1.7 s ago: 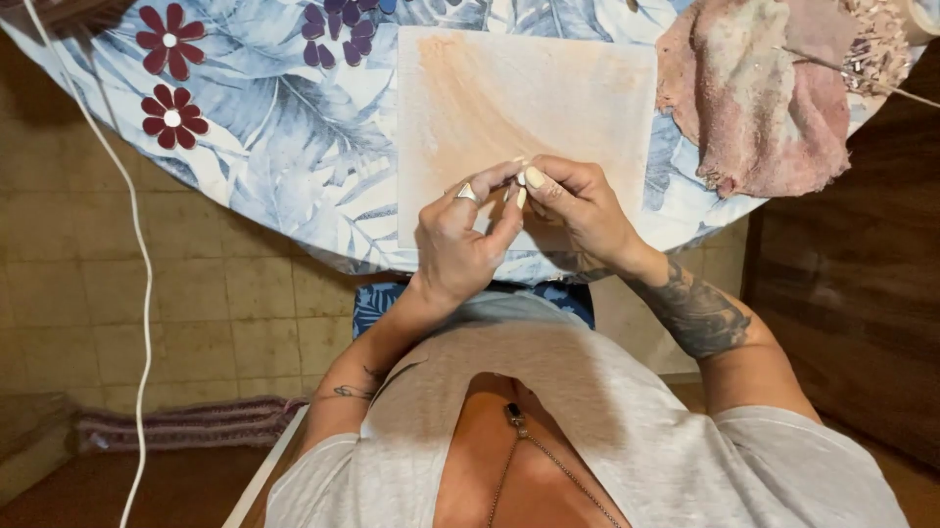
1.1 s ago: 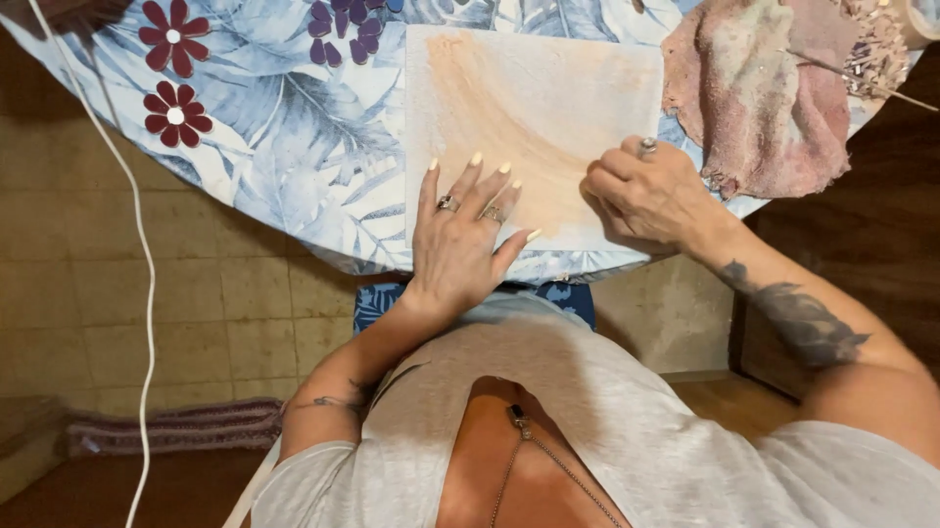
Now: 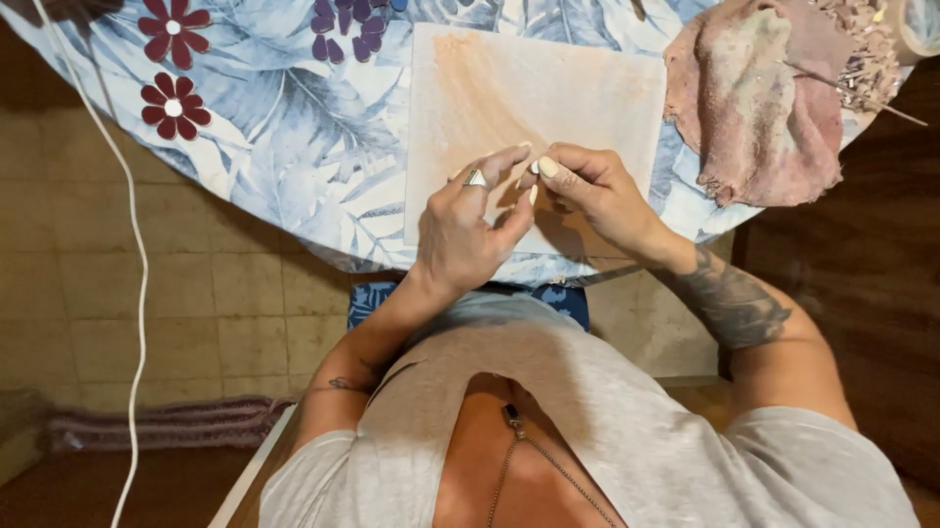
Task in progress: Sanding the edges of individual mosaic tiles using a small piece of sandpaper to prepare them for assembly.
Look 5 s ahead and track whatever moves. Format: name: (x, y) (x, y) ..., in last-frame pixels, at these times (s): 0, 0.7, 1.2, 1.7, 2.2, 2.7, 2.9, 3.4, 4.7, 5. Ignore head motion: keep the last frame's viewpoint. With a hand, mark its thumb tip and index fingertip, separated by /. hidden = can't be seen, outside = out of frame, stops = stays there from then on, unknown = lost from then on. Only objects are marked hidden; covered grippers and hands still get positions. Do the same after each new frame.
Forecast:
small round white mosaic tile: (535, 167) (535, 175) (530, 182) (535, 189) hidden hidden hidden (552, 165) (543, 178) (545, 179)
left hand: (524, 197)/(525, 155) (528, 188)/(531, 163) (525, 195)/(521, 190) (536, 202)/(531, 196) (533, 238)/(516, 188) (527, 240)/(514, 189) (531, 233)/(518, 186) (544, 190)/(548, 154) (536, 194)/(545, 163) (535, 194)/(546, 164)
right hand: (539, 168)/(535, 186) (536, 168)/(533, 190) (524, 173)/(522, 190) (541, 181)/(537, 200) (544, 184)/(553, 179) (530, 149)/(542, 157) (615, 156)/(637, 133) (552, 169)/(553, 186) (545, 178)/(552, 204) (553, 173)/(552, 203)

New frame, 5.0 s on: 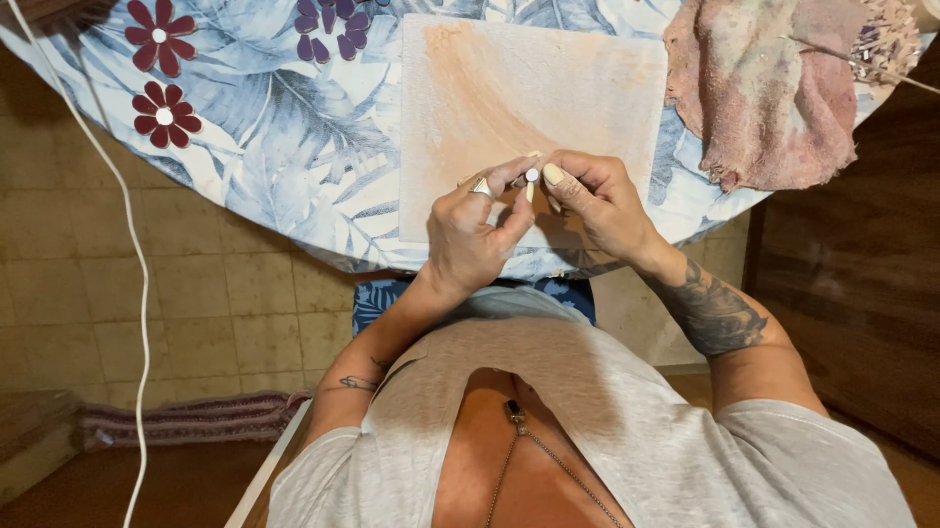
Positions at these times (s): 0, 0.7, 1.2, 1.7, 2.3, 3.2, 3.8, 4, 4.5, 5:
small round white mosaic tile: (532, 175) (532, 182) (533, 182) hidden hidden (536, 193) (544, 223) (544, 231) hidden hidden
left hand: (523, 191)/(532, 160) (528, 197)/(539, 162) (524, 200)/(531, 170) (529, 201)/(529, 170) (517, 211)/(519, 184) (531, 212)/(543, 177) (534, 238)/(542, 219) (540, 243)/(546, 222) (528, 243)/(520, 194) (530, 243)/(518, 194)
right hand: (540, 168)/(541, 199) (538, 172)/(539, 209) (534, 175)/(538, 203) (541, 172)/(546, 186) (490, 28)/(508, 47) (540, 193)/(524, 205) (550, 221)/(533, 238) (546, 223)/(537, 240) (505, 106)/(529, 112) (624, 157)/(619, 145)

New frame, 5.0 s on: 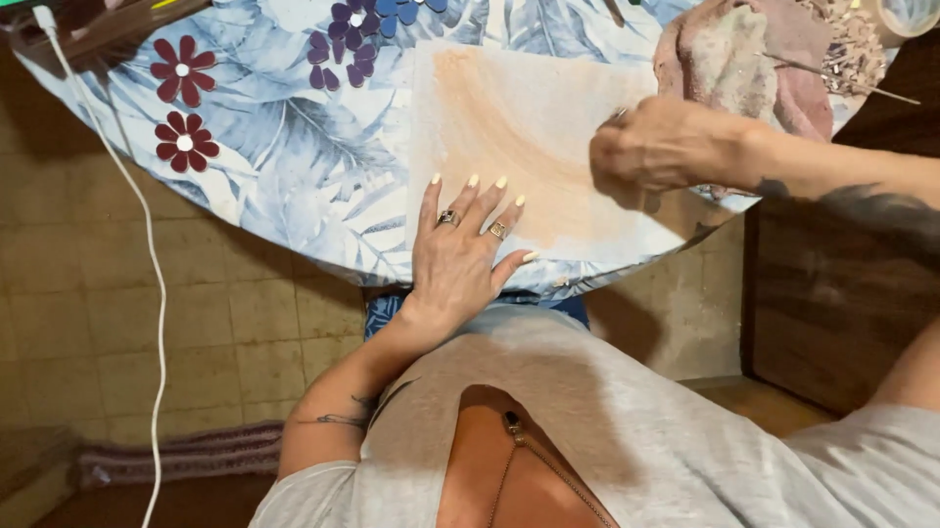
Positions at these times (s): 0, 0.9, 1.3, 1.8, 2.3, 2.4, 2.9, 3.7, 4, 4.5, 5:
small round white mosaic tile: hidden (528, 178) (539, 175) (552, 170) (564, 166) (566, 165) (547, 163) hidden hidden hidden (517, 154)
left hand: (534, 253)/(520, 207) (522, 191)/(527, 156) (531, 204)/(528, 168) (520, 225)/(519, 192) (532, 208)/(530, 172) (540, 192)/(541, 149) (533, 184)/(543, 145) (523, 215)/(524, 178) (522, 223)/(523, 178) (523, 191)/(524, 150) (509, 171)/(517, 134)
right hand: (618, 171)/(612, 160) (535, 167)/(527, 195) (566, 170)/(575, 179) (460, 95)/(484, 101) (603, 149)/(603, 149) (577, 158)/(575, 172) (552, 156)/(550, 188) (555, 157)/(570, 158) (495, 86)/(513, 99) (559, 162)/(559, 171) (531, 146)/(517, 172)

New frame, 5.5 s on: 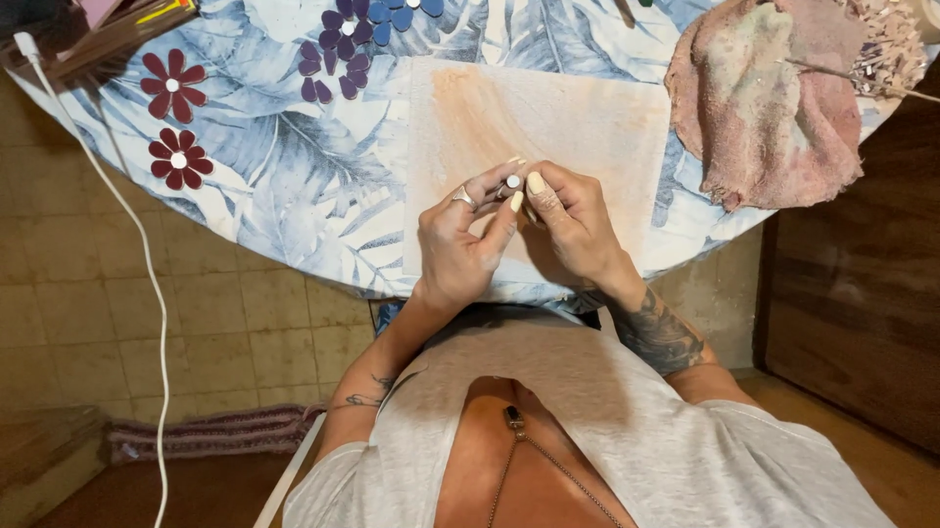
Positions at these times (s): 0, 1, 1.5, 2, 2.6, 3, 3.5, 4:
small round white mosaic tile: (513, 180) (304, 137) (293, 122) stops
purple petal-shaped mosaic tile: (323, 91) (323, 91) (323, 91) (323, 91) (328, 92) (496, 196) (518, 184) (517, 187)
left hand: (512, 200)/(512, 165) (318, 151)/(284, 132) (303, 133)/(283, 132) (322, 114)/(297, 89) (333, 110)/(302, 94) (485, 215)/(470, 209) (515, 210)/(517, 180) (514, 207)/(509, 189)
right hand: (526, 178)/(508, 204) (592, 201)/(616, 171) (587, 219)/(621, 179) (553, 269)/(593, 175) (561, 225)/(583, 167) (508, 212)/(491, 218) (522, 191)/(518, 213) (522, 188)/(517, 211)

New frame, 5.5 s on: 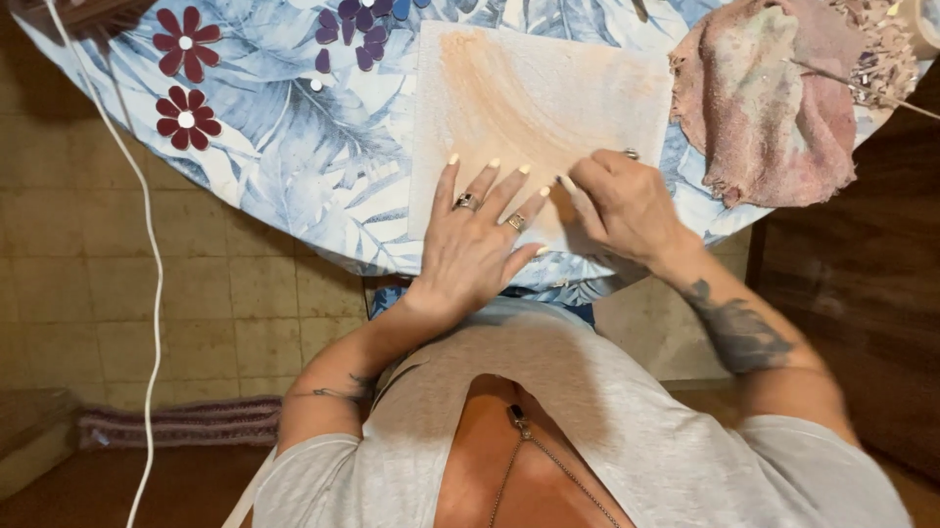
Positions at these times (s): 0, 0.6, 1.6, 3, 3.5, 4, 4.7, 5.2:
purple petal-shaped mosaic tile: hidden hidden hidden hidden (593, 185) (580, 189) (579, 199) hidden
left hand: (541, 243)/(538, 199) (539, 262)/(539, 200) (543, 279)/(539, 203) (542, 280)/(538, 202) (569, 194)/(575, 163) (576, 197)/(568, 193) (574, 208)/(562, 203) (547, 262)/(545, 200)
right hand: (565, 188)/(578, 193) (452, 61)/(477, 76) (608, 200)/(620, 204) (638, 220)/(652, 222) (602, 182)/(601, 206) (592, 177)/(592, 198) (576, 197)/(585, 211) (538, 160)/(549, 157)

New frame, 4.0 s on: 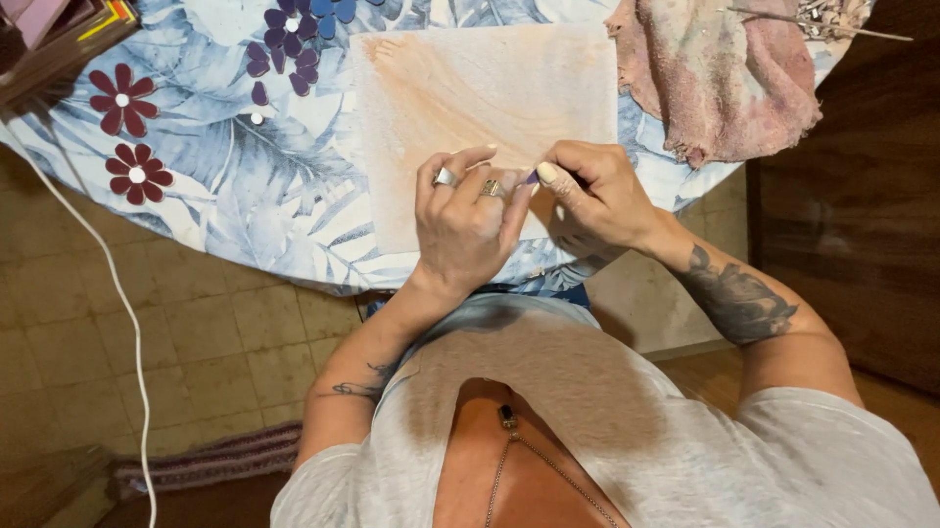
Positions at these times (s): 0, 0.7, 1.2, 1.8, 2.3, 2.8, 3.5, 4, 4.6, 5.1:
purple petal-shaped mosaic tile: (532, 177) (533, 187) hidden hidden hidden hidden hidden (565, 179) (512, 191) (539, 181)
left hand: (529, 186)/(521, 184) (528, 198)/(516, 195) (518, 255)/(505, 193) (523, 269)/(505, 195) (522, 269)/(502, 195) (517, 268)/(503, 196) (519, 272)/(502, 196) (524, 238)/(500, 179) (513, 205)/(514, 173) (497, 227)/(487, 194)
right hand: (540, 164)/(546, 184) (530, 187)/(542, 198) (492, 155)/(503, 149) (576, 191)/(583, 186) (497, 142)/(502, 138) (392, 56)/(409, 74) (388, 65)/(399, 62) (568, 179)/(569, 188) (510, 183)/(513, 199) (540, 188)/(552, 190)

